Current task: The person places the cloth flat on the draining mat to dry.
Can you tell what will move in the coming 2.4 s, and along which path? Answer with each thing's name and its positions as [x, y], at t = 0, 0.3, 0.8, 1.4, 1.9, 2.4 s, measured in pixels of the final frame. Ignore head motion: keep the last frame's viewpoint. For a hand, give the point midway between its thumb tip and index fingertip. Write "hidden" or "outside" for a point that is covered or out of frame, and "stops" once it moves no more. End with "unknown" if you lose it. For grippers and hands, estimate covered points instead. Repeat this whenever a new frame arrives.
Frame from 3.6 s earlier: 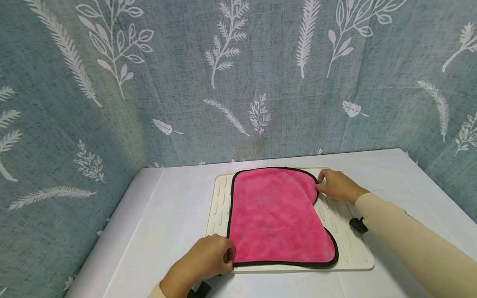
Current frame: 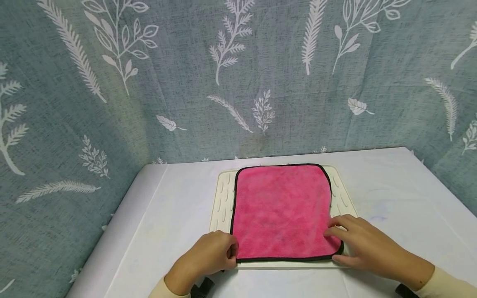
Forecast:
right hand: [320, 246] [320, 248] [326, 238] [334, 241] [335, 251] [339, 254]

